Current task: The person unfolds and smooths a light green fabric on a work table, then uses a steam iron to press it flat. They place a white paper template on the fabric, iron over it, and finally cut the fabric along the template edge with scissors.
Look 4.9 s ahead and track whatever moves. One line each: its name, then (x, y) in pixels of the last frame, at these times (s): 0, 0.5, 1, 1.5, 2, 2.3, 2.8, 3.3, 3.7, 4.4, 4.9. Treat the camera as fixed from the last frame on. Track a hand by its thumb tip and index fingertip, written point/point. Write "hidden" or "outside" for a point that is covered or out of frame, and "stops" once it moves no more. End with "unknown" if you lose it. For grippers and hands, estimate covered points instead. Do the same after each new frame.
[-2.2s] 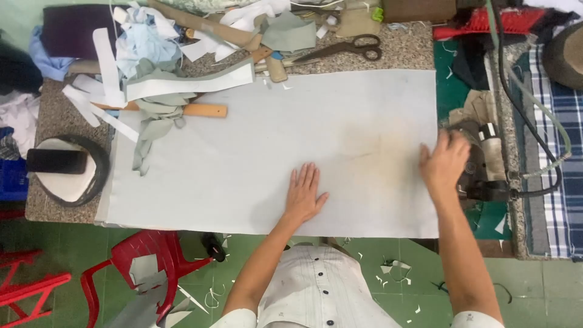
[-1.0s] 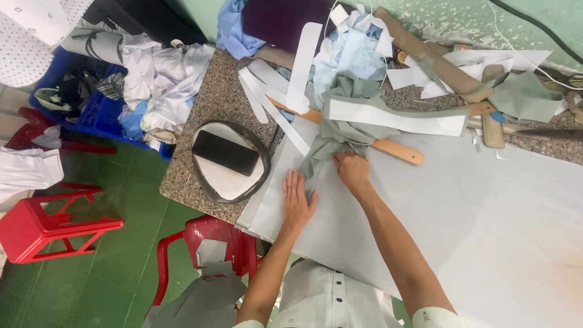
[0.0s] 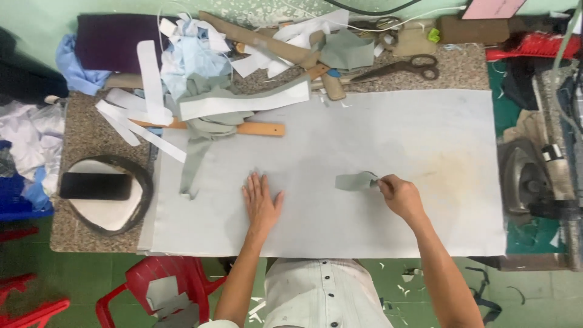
large light green fabric: (210, 123) (210, 123) (210, 123) (203, 129) (287, 175) (291, 176) (301, 195) (301, 195) (303, 191) (331, 202) (382, 220)
small green fabric scrap: (355, 181) (306, 209) (191, 276) hidden hidden hidden hidden hidden hidden hidden hidden
white and green collar strip: (246, 102) (246, 102) (246, 106) (267, 117) (343, 173) (344, 174) (350, 183) (209, 96) (179, 65) (219, 105) (219, 105)
left hand: (282, 193)/(264, 176) (314, 216)/(313, 211) (192, 285)/(192, 290) (228, 236)/(221, 227) (284, 189)/(273, 185) (285, 188)/(248, 186) (336, 224)/(326, 213) (209, 96)/(206, 91) (209, 63)/(204, 59) (325, 215)/(293, 174) (310, 188)/(310, 174)
right hand: (381, 186)/(383, 183) (308, 218)/(308, 217) (219, 137)/(218, 109) (267, 124)/(256, 116) (347, 229)/(336, 191) (336, 221)/(318, 197) (345, 216)/(335, 196) (340, 195)/(361, 165) (334, 181)/(346, 163) (381, 156)/(380, 150) (434, 182)/(434, 176)

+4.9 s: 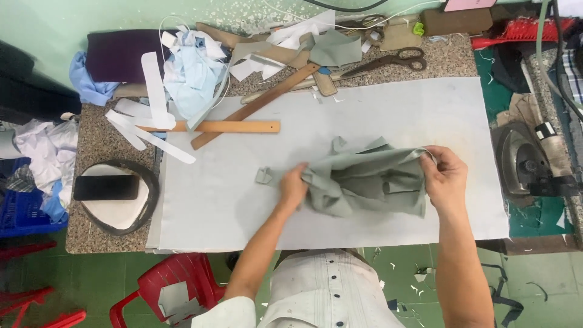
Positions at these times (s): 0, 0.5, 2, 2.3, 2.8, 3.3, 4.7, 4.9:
large light green fabric: (364, 180) (344, 113) (278, 164) (272, 152) (276, 153) (288, 156) stops
left hand: (308, 176)/(308, 163) (212, 133)/(206, 103) (225, 202)/(228, 195) (146, 178)/(150, 173) (265, 173)/(267, 162) (295, 156)/(292, 150) (308, 198)/(294, 180) (306, 196)/(290, 180)
right hand: (423, 155)/(422, 150) (476, 127)/(478, 128) (379, 90)/(376, 91) (405, 127)/(404, 131) (376, 167)/(385, 148) (387, 158)/(388, 157) (379, 207)/(383, 187) (374, 200)/(377, 184)

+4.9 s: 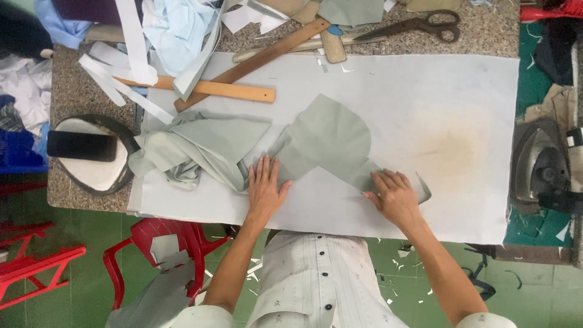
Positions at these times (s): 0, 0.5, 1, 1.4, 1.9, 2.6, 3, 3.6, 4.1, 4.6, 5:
large light green fabric: (269, 150) (273, 165) (368, 159) (355, 127) (325, 149) (324, 151) (341, 151) (425, 66) (325, 149) (308, 141) (301, 173)
left hand: (292, 180)/(277, 160) (316, 193)/(307, 192) (255, 178)/(255, 174) (244, 160)/(244, 152) (284, 195)/(285, 188) (296, 204)/(286, 196) (348, 151)/(345, 143) (259, 23)/outside (283, 177)/(277, 169) (302, 160)/(299, 160) (238, 198)/(237, 203)
right hand: (366, 192)/(372, 175) (317, 181)/(307, 175) (517, 132)/(511, 119) (509, 116)/(503, 112) (350, 154)/(347, 128) (379, 160)/(400, 122) (457, 180)/(459, 165) outside (452, 188)/(469, 157) (347, 152)/(339, 140) (336, 160)/(336, 159)

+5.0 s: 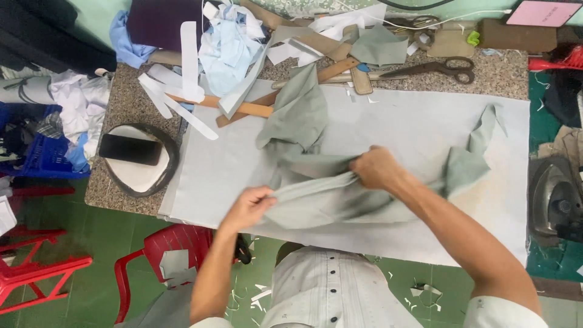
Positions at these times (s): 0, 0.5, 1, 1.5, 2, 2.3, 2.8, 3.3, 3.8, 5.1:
large light green fabric: (332, 182) (366, 7) (337, 130) (331, 144) (334, 163) (338, 186) (347, 204) (394, 74) (364, 125) (336, 190)
left hand: (277, 198)/(275, 203) outside/(135, 12) (207, 171)/(212, 170) (325, 218)/(321, 183) (304, 225)/(312, 219) (276, 239)/(283, 239) (260, 246)/(276, 240) (211, 3)/(202, 1) (228, 153)/(237, 151) (310, 222)/(299, 198)
right hand: (363, 175)/(363, 174) outside (438, 181)/(431, 177) (383, 203)/(383, 187) (392, 186)/(388, 184) (439, 239)/(441, 236) (464, 279)/(456, 273) outside (470, 216)/(461, 203) (431, 252)/(451, 238)

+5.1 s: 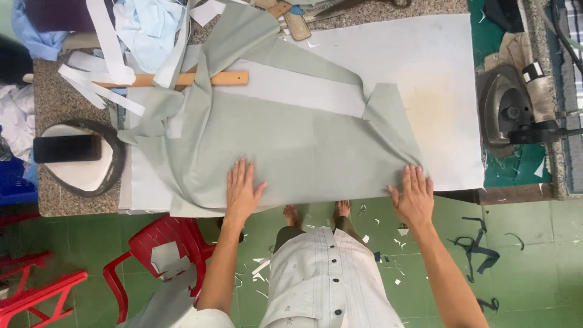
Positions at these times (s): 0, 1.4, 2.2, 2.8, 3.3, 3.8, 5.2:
large light green fabric: (287, 146) (276, 147) (270, 166) (285, 162) (289, 150) (278, 148) (278, 148)
left hand: (267, 183)/(252, 163) (285, 172)/(268, 159) (255, 167)/(253, 150) (260, 141)/(255, 125) (267, 131)/(264, 113) (284, 160)/(270, 142) (279, 151)/(272, 128)
right hand: (389, 185)/(406, 167) (388, 122)/(392, 118) (378, 233)/(380, 233) (439, 132)/(439, 139) (427, 117)/(432, 110) (371, 161)/(383, 143) (314, 173)/(318, 164)

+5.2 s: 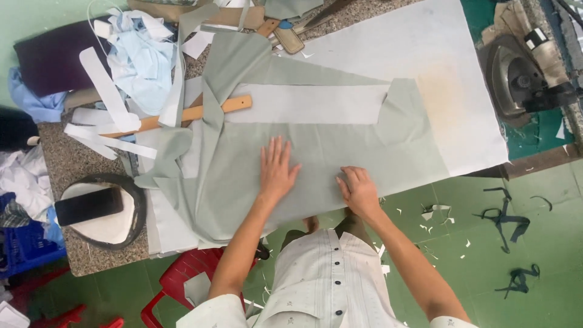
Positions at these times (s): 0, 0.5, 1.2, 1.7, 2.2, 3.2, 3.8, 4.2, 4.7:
steam iron: (515, 80) (515, 80) (531, 76) (321, 160) (229, 170) (344, 141) (403, 127) (444, 82) (417, 29)
left hand: (300, 165)/(289, 143) (298, 160)/(276, 146) (383, 151)/(366, 132) (228, 195)/(207, 195) (210, 198)/(188, 189) (259, 146)/(242, 128) (262, 143)/(245, 126) (277, 149)/(256, 138) (323, 161)/(301, 149)
right hand: (340, 179)/(342, 170) (495, 107)/(522, 86) (535, 55)/(544, 48) (299, 162)/(312, 148) (193, 179)/(209, 167) (330, 124)/(348, 127) (397, 111)/(415, 112) (443, 57)/(463, 57) outside

